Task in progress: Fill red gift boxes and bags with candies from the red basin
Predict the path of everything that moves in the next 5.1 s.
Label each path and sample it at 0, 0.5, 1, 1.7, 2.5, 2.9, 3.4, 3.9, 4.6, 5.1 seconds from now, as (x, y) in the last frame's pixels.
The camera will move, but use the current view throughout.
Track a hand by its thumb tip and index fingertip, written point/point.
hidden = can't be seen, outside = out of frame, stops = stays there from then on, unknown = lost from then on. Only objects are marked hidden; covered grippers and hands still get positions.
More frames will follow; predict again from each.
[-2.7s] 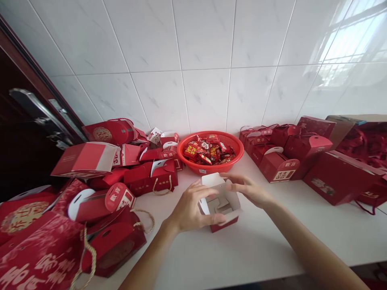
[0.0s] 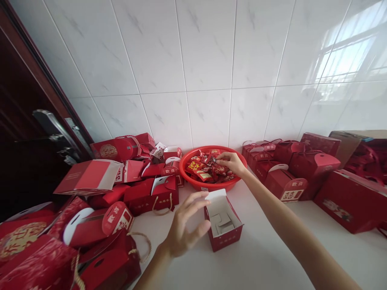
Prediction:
small dark red candy: hidden hidden (208, 167) (209, 161) (209, 179) (220, 219) (220, 219) (220, 219) (220, 219) hidden
red snack packet with yellow print: hidden hidden (224, 165) (226, 159) (222, 159) (216, 168) (199, 172) (204, 182) (222, 193) (221, 214)
left hand: (209, 220)/(211, 204) (215, 160)/(210, 157) (210, 158)/(208, 159) (216, 160)/(213, 163) (220, 173)/(219, 179) (220, 195)/(219, 187) (203, 182)/(204, 177) (207, 190)/(209, 184) (203, 212)/(210, 193) (203, 212)/(210, 192)
right hand: (215, 161)/(216, 161) (220, 162)/(221, 161) (226, 154)/(228, 151) (232, 150)/(231, 151) (236, 152)/(234, 153) (229, 161)/(227, 162) (211, 176)/(210, 178) (211, 181)/(213, 170) (226, 193)/(219, 192) (227, 208)/(220, 207)

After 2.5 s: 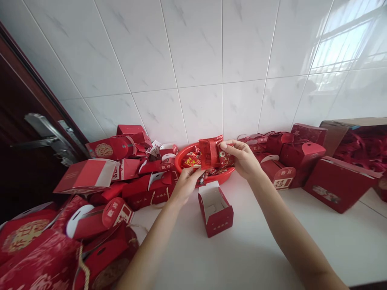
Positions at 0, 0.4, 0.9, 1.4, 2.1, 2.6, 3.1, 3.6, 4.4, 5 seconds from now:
small dark red candy: (198, 172) (210, 207) (210, 207) (210, 207) (210, 207) hidden hidden hidden hidden hidden
red snack packet with yellow print: (210, 152) (204, 161) (189, 165) (196, 175) (214, 185) (213, 203) (213, 210) (213, 210) hidden hidden
left hand: (210, 166)/(210, 171) (211, 186)/(211, 179) (193, 174)/(196, 170) (198, 182)/(202, 176) (196, 202)/(203, 185) (197, 203)/(203, 185) (196, 203)/(205, 186) (200, 207)/(210, 196) (220, 206)/(216, 192) (215, 202)/(215, 197)
right hand: (222, 144)/(221, 146) (214, 153)/(214, 154) (198, 168)/(199, 170) (201, 173)/(203, 163) (218, 184)/(210, 184) (218, 198)/(212, 197) (225, 222)/(211, 204) (230, 200)/(225, 191) (227, 201)/(219, 195) (222, 213)/(221, 192)

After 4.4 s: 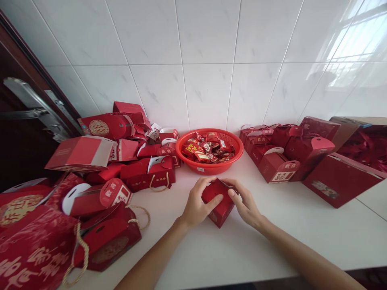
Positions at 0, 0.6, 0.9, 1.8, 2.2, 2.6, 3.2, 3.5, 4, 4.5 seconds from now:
red gift box with gold emblem: (218, 201) (218, 201) (216, 199) (314, 197) (309, 189) stops
red gift box with rope handles: (110, 239) (110, 239) (110, 239) (110, 239) (110, 239) (110, 239) (106, 245) (148, 235) (216, 185) (218, 191)
left hand: (221, 194)/(218, 179) (215, 189)/(215, 184) (212, 185)/(215, 182) (216, 188)/(221, 189) (217, 190)/(222, 191) (189, 189)/(195, 185) (108, 222)/(105, 213) (138, 208)/(144, 202) (200, 166)/(207, 167) (202, 181)/(214, 175)
right hand: (229, 189)/(220, 183) (223, 200)/(222, 180) (218, 204)/(219, 187) (313, 198)/(309, 183) (318, 189)/(322, 171) (300, 185)/(301, 171) (243, 180)/(238, 171) (232, 193)/(226, 186) (227, 203)/(226, 178) (221, 198)/(219, 176)

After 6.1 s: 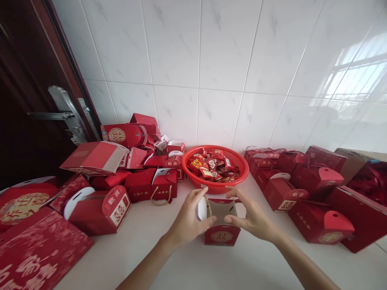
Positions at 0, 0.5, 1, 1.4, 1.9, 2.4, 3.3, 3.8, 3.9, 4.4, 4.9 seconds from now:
red and white snack packet: hidden (206, 171) (204, 168) (186, 180) (187, 182) (188, 181) (187, 181) (198, 183) (201, 186) (197, 183) (193, 179)
small wrapped candy: hidden hidden hidden hidden hidden hidden (217, 152) (222, 192) (220, 195) hidden hidden
left hand: (216, 217)/(209, 187) (211, 208)/(211, 190) (195, 189)/(192, 177) (182, 183)/(185, 183) (178, 182)/(172, 174) (180, 182)/(180, 177) (183, 183)/(184, 177) (209, 203)/(200, 182) (213, 208)/(203, 183) (198, 196)/(200, 183) (194, 192)/(196, 180)
right hand: (225, 216)/(226, 200) (205, 179)/(203, 171) (206, 160)/(202, 164) (210, 166)/(211, 167) (214, 166)/(213, 160) unknown

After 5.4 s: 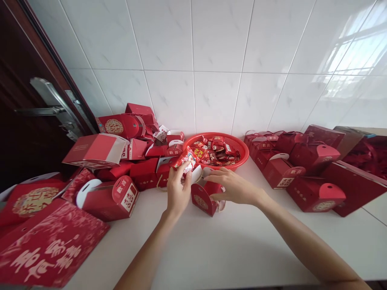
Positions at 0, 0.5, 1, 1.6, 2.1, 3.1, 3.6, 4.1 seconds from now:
red gift box with rope handles: (207, 196) (213, 200) (214, 201) (215, 201) (216, 204) (218, 203) (219, 203) (215, 204)
red and white snack packet: (187, 163) (197, 161) (212, 171) (216, 183) (215, 186) (214, 191) (214, 191) hidden
left hand: (189, 171)/(190, 162) (197, 174)/(198, 164) (207, 182)/(213, 173) (199, 186)/(202, 188) (199, 187)/(205, 181) (200, 188)/(211, 189) (206, 191)/(214, 196) (198, 175)/(195, 169)
right hand: (210, 197)/(206, 187) (215, 196)/(212, 175) (217, 178)/(220, 180) (222, 178)/(224, 184) (215, 187)/(213, 187) (219, 188)/(228, 193) (216, 197)/(223, 196) (217, 203)/(218, 199)

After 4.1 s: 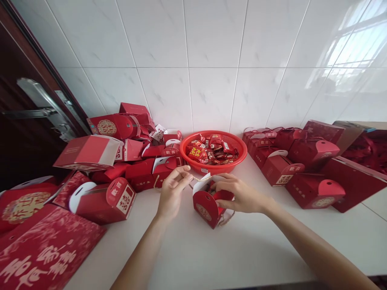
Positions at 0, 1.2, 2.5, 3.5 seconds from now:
red gift box with rope handles: (213, 204) (223, 203) (218, 205) (209, 207)
left hand: (194, 175)/(190, 170) (214, 188)/(210, 187) (198, 184)/(202, 177) (208, 188)/(203, 172)
right hand: (215, 203)/(216, 199) (216, 196)/(211, 175) (237, 197)/(231, 188) (204, 180)/(205, 172)

